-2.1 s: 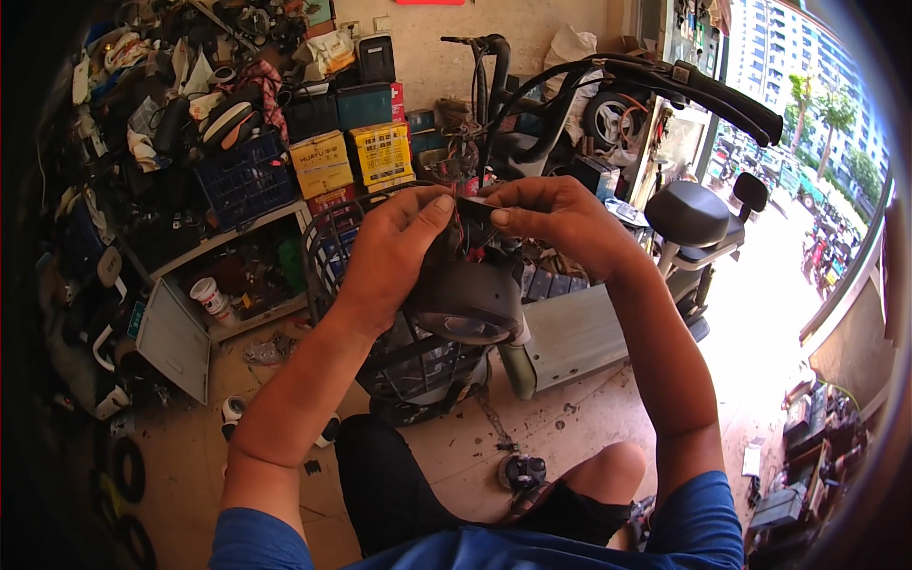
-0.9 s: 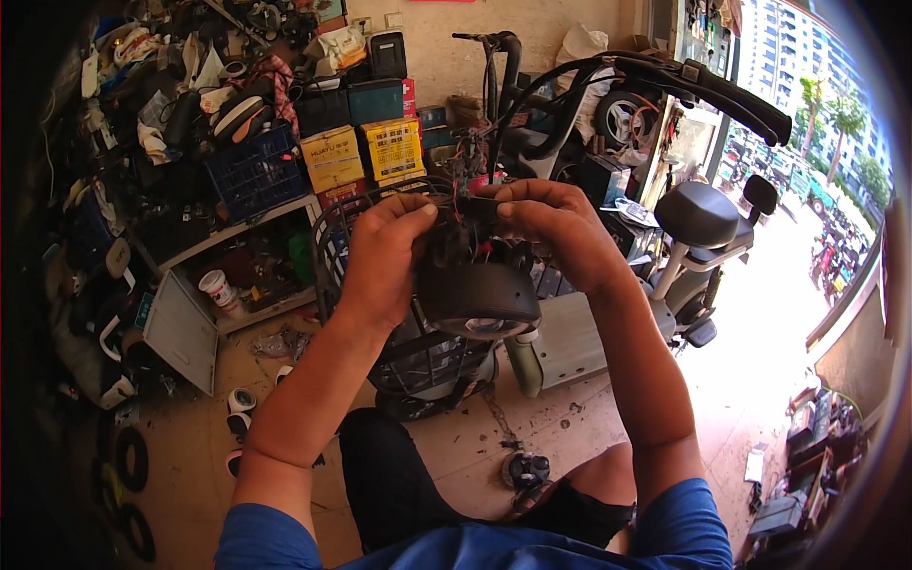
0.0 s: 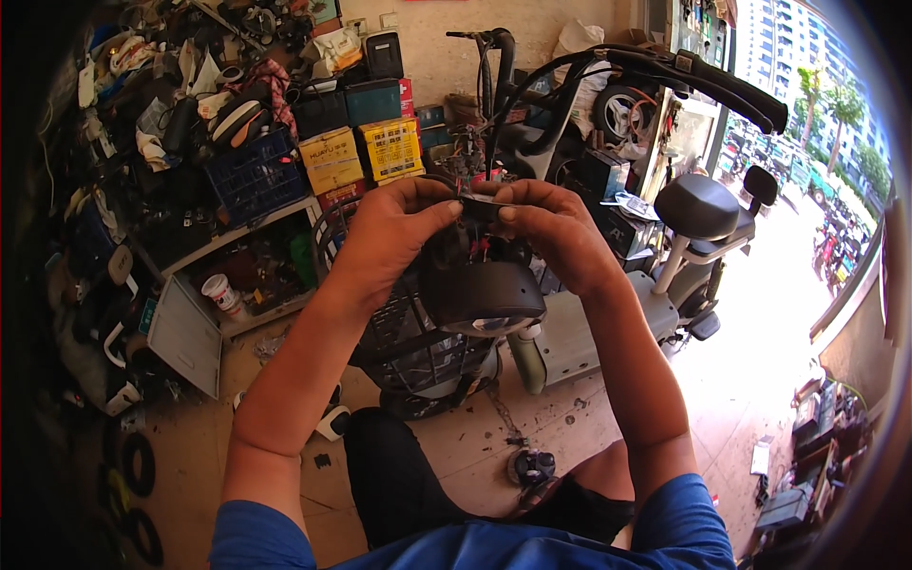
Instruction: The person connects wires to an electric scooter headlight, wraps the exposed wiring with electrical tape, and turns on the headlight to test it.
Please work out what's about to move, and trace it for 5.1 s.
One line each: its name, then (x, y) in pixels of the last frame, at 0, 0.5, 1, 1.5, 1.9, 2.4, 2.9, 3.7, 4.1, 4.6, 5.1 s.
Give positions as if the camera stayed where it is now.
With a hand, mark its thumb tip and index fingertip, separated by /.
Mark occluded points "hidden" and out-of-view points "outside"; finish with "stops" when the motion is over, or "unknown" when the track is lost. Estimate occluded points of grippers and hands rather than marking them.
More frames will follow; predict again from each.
black electrical tape roll: (482, 207) (500, 202) (495, 200) (499, 197) (503, 198) (511, 194) (512, 194) (510, 203) (519, 205) stops
bundle of thin colored wires: (460, 201) (467, 203) (464, 204) (472, 202) stops
left hand: (457, 205)/(454, 196) (465, 207)/(466, 201) (457, 210)/(462, 200) (471, 205)/(471, 201) (467, 210)/(470, 204) (467, 207)/(473, 212) (469, 205)/(478, 207) (471, 206)/(472, 223) (468, 202)/(471, 210) (483, 206)/(481, 214) (473, 199)/(477, 212)
right hand: (510, 212)/(498, 207) (521, 212)/(514, 206) (517, 215)/(508, 204) (518, 212)/(507, 198) (521, 215)/(510, 199) (532, 205)/(522, 197) (534, 207)/(525, 197) (531, 220)/(521, 205) (555, 212)/(546, 205) (543, 207)/(537, 207) (540, 213)/(538, 211)

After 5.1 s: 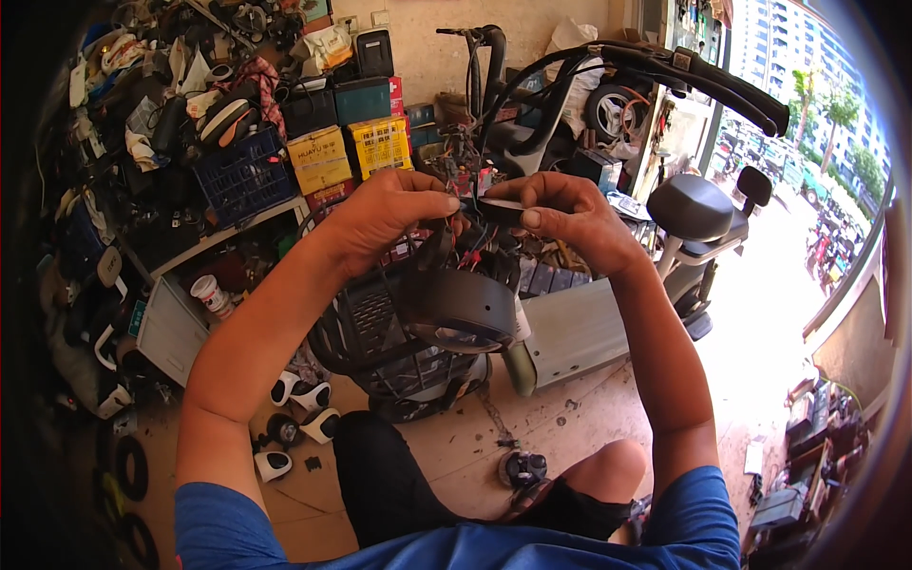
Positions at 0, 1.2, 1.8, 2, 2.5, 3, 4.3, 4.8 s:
black electrical tape roll: (503, 211) (505, 213) hidden hidden hidden (576, 315) (557, 330) (557, 330)
bundle of thin colored wires: (463, 204) (469, 205) (459, 207) (458, 203) (442, 184) (437, 185) (462, 212) (458, 217)
left hand: (457, 201)/(462, 214) (462, 209)/(463, 212) (463, 214)/(470, 217) (457, 211)/(466, 214) (432, 180)/(437, 186) (420, 178)/(439, 178) (452, 209)/(467, 199) (455, 219)/(469, 197)
right hand: (527, 215)/(525, 213) (494, 230)/(481, 197) (468, 221)/(492, 219) (463, 220)/(495, 221) outside/(441, 39) (563, 318)/(582, 304) (500, 224)/(493, 206) (462, 209)/(466, 205)

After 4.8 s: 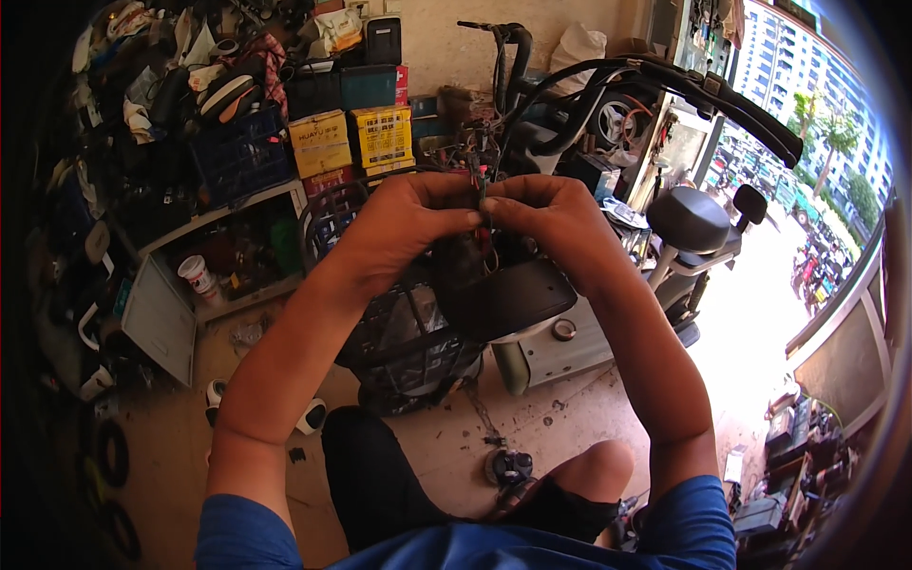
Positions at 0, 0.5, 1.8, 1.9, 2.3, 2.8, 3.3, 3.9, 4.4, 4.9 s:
bundle of thin colored wires: (483, 212) (484, 210) (485, 217) (487, 217) (491, 216) (485, 214) (488, 216) (506, 217) (500, 212) (500, 211)
left hand: (483, 215)/(495, 193) (475, 216)/(487, 192) (472, 216)/(485, 200) (478, 215)/(489, 203) (491, 223)/(493, 209) (483, 223)/(491, 214) (479, 223)/(490, 209) (490, 220)/(498, 209) stops
right hand: (489, 204)/(489, 201) (499, 203)/(499, 201) (505, 218)/(502, 213) (501, 225)/(499, 217) (500, 211)/(500, 203) (499, 209)/(498, 200) (494, 191)/(481, 172) (530, 203)/(527, 198) (516, 213)/(512, 210) (513, 213)/(511, 214)

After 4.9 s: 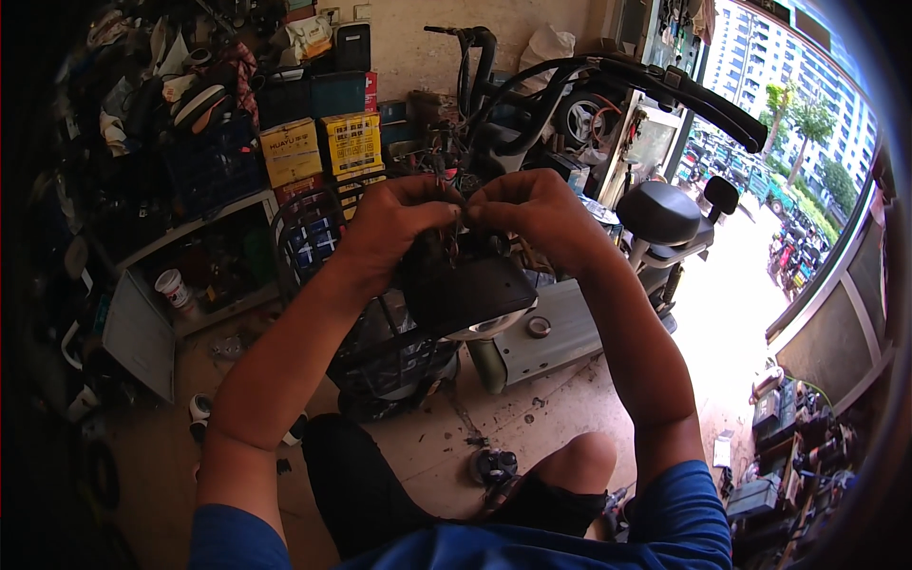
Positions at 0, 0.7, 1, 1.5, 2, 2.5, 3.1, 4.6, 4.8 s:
right hand: (477, 212)/(476, 213) (478, 209)/(476, 216) (476, 208)/(473, 220) (490, 199)/(486, 185) (487, 217)/(472, 199) (478, 212)/(475, 220) (475, 218)/(472, 206) (484, 226)/(472, 206) (466, 218)/(465, 217)

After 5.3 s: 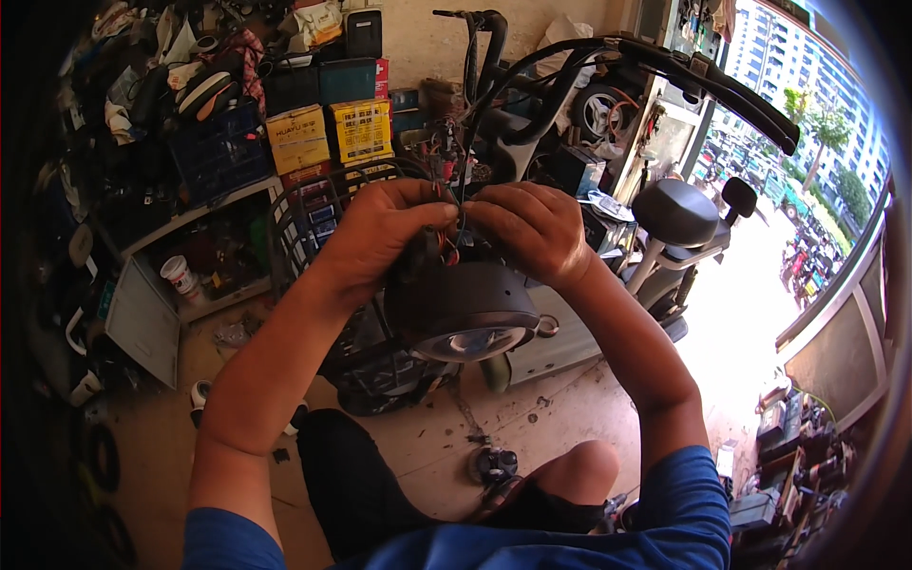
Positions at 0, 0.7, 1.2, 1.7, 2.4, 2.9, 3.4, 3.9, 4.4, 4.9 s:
black electrical tape roll: (546, 326) (546, 326) (546, 326) (546, 326) (546, 326) (546, 326) (544, 325) (568, 275) (472, 183) (448, 173)
black scooter headlight: (462, 309) (462, 309) (391, 256) (379, 252) (376, 242) stops
bundle of thin colored wires: (460, 211) (453, 210) (422, 144) (397, 173) (419, 157) (408, 165) (387, 149) (405, 166) (406, 159) (402, 154)
left hand: (452, 208)/(460, 208) (449, 208)/(452, 204) (417, 138)/(422, 138) (394, 184)/(386, 150) (411, 172)/(397, 151) (402, 165)/(397, 153) (382, 141)/(383, 132) (400, 150)/(400, 157) (404, 145)/(406, 159) (396, 142)/(404, 155)
right hand: (487, 223)/(479, 202) (523, 244)/(504, 216) (399, 300)/(461, 194) (354, 285)/(437, 193) (380, 297)/(448, 206) (554, 260)/(580, 232) (537, 334)/(548, 319) (564, 286)/(568, 292) (476, 231)/(489, 206) (455, 202)/(461, 186)

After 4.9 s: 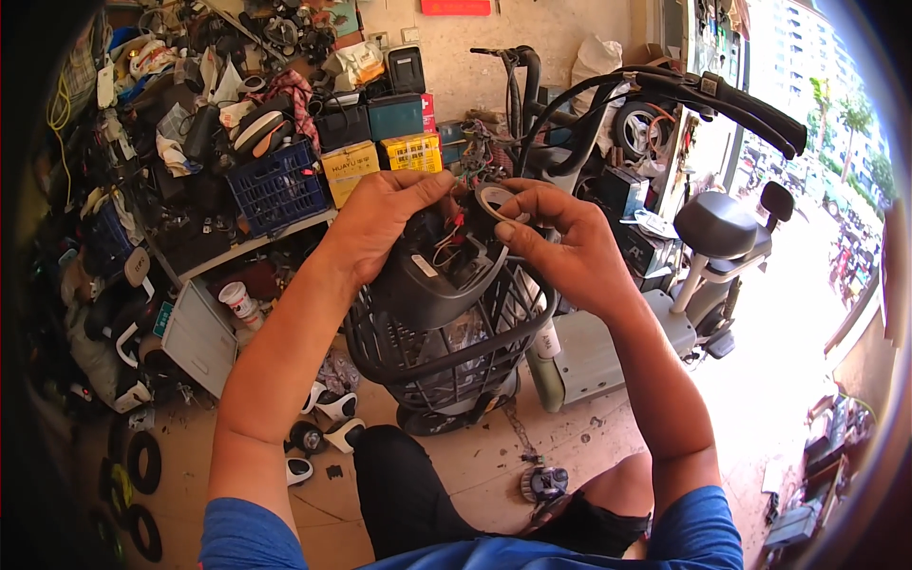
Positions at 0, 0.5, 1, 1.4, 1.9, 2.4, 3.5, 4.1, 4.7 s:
bundle of thin colored wires: (456, 192) (456, 196) (458, 198) (450, 198) (455, 206) (462, 202) (470, 207) (470, 200) (474, 188)
left hand: (450, 182)/(458, 192) (452, 194)/(458, 182) (456, 196)/(457, 190) (442, 192)/(451, 193) (444, 206)/(455, 196) (462, 200)/(463, 195) (472, 210)/(465, 204) (467, 200)/(461, 204) (471, 195)/(472, 194)
right hand: (504, 232)/(509, 217) (494, 221)/(498, 210) (497, 229)/(497, 214) (508, 228)/(507, 221) (511, 222)/(507, 210) (516, 216)/(512, 201) (514, 231)/(523, 217) (491, 236)/(508, 211) (472, 244)/(507, 213)

